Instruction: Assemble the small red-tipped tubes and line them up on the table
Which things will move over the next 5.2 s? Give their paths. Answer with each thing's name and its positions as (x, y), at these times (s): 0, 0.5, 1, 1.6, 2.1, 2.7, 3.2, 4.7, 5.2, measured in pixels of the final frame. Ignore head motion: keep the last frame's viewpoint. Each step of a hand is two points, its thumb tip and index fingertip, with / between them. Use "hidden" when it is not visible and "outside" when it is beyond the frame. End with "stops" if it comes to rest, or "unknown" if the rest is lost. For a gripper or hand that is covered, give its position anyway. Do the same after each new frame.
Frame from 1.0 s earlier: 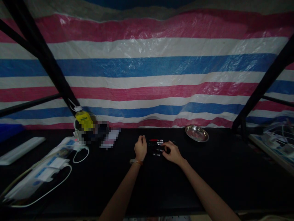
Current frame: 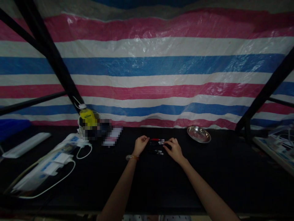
black pen with white label: (158, 143) (158, 141) (166, 136) (160, 143) stops
left hand: (150, 138)/(149, 141) (148, 135)/(148, 138) (152, 138)/(150, 134) (157, 142)/(160, 140) (154, 138)/(157, 141) (158, 140)/(157, 137) (156, 139)/(155, 137) (154, 143)/(157, 144) (152, 141)/(154, 138)
right hand: (164, 146)/(163, 143) (163, 143)/(163, 143) (168, 139)/(167, 140) (163, 145)/(162, 144) (166, 144)/(163, 141) (166, 143)/(164, 143) (166, 142)/(164, 142) (170, 143)/(167, 142) (170, 144)/(169, 144)

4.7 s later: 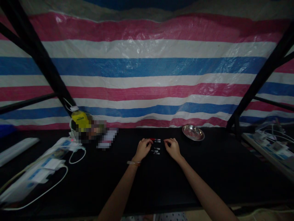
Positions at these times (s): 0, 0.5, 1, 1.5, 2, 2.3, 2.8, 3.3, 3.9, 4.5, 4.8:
dark translucent pen cap: hidden hidden hidden hidden hidden hidden hidden hidden (156, 145) (160, 141) (168, 143)
left hand: (150, 144)/(154, 144) (148, 142)/(151, 139) (146, 141)/(148, 139) (147, 141)/(149, 140) (146, 141)/(148, 140) (146, 138)/(147, 139) (144, 136)/(146, 139) (142, 135)/(145, 139) (149, 138)/(148, 143) stops
right hand: (166, 143)/(163, 142) (166, 144)/(165, 143) (161, 146)/(158, 142) (161, 146)/(159, 141) (161, 145)/(160, 144) (162, 142)/(160, 142) (160, 144)/(159, 144) (162, 144)/(160, 145) (155, 145)/(154, 145) (162, 143)/(159, 142) (173, 143)/(171, 139)

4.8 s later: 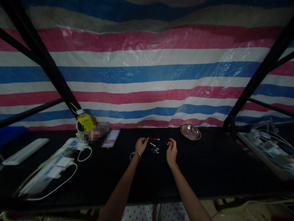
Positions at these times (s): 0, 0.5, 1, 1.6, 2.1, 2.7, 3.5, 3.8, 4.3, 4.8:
red pen with white label: (154, 139) (154, 139) (154, 139) (154, 139) (152, 139) (156, 132) (150, 137) stops
red-tipped pen cap: hidden hidden hidden hidden hidden hidden hidden hidden (156, 139) (166, 141)
left hand: (148, 138)/(147, 143) (148, 140)/(148, 143) (153, 143)/(151, 143) (154, 145)/(153, 144) (152, 143)/(151, 142) (148, 141)/(149, 142) (146, 138)/(144, 135) (146, 139)/(147, 139) (146, 140)/(146, 139) (147, 141)/(149, 141)
right hand: (171, 143)/(170, 139) (174, 143)/(172, 141) (170, 144)/(169, 141) (170, 144)/(168, 142) (158, 142)/(156, 138) (161, 137)/(160, 136) (156, 138)/(155, 139) (156, 138)/(153, 140) (157, 139)/(156, 138) (167, 135)/(166, 135)

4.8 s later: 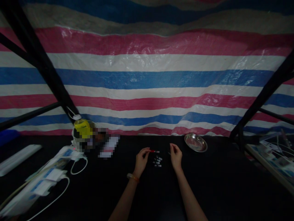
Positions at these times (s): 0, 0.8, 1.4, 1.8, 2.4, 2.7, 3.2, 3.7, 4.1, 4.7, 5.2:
left hand: (149, 151)/(151, 152) (154, 156)/(156, 153) (153, 155)/(155, 152) (154, 155)/(154, 152) (152, 154)/(154, 153) (153, 155)/(154, 152) (153, 155)/(154, 153) (154, 155)/(154, 151) (153, 154)/(155, 152) (156, 157)/(158, 152) (158, 160)/(160, 151)
right hand: (171, 145)/(170, 145) (170, 150)/(169, 149) (172, 149)/(171, 148) (163, 151)/(161, 149) (167, 152)/(165, 151) (165, 153)/(163, 153) (161, 154)/(161, 155) (163, 154)/(161, 153) stops

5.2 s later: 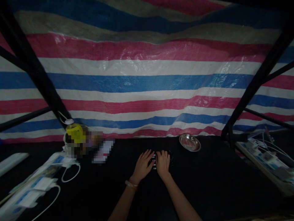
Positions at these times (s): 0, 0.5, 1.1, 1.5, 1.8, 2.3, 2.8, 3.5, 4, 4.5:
dark translucent pen cap: hidden hidden hidden hidden hidden (172, 158) (173, 160) (175, 160) (168, 159) (164, 160)
left hand: (154, 162)/(155, 153) (142, 151)/(143, 148) (140, 153)/(140, 150) (169, 165)/(172, 163) (173, 170)/(174, 166) (167, 167)/(170, 168) (170, 170)/(173, 169) (166, 164)/(169, 157) (165, 163)/(167, 161) (163, 162)/(164, 157)
right hand: (158, 155)/(156, 154) (168, 151)/(168, 146) (178, 161)/(177, 157) (176, 164)/(175, 161) (175, 159)/(175, 158) (174, 159)/(174, 158) (176, 160)/(175, 159) (177, 160)/(176, 159) (172, 159)/(170, 157) (166, 163)/(162, 161)

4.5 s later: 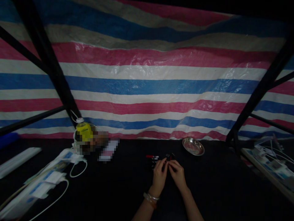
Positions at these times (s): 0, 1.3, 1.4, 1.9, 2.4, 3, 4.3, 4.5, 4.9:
dark translucent pen cap: (167, 161) (166, 161) (165, 161) (164, 162) (163, 164) (163, 166) (161, 165) (165, 163) (163, 169)
left hand: (166, 164)/(167, 159) (164, 162)/(166, 160) (163, 162)/(166, 160) (162, 161)/(164, 160) (161, 161)/(161, 158) (159, 161)/(161, 158) (157, 166)/(159, 161) (150, 171)/(151, 167) (148, 175)/(150, 172)
right hand: (169, 165)/(166, 163) (167, 165)/(165, 160) (166, 166)/(164, 161) (166, 165)/(164, 164) (165, 167)/(163, 165) (163, 170)/(162, 167) (163, 169)/(161, 165) (165, 166)/(165, 162) (163, 169)/(165, 167)

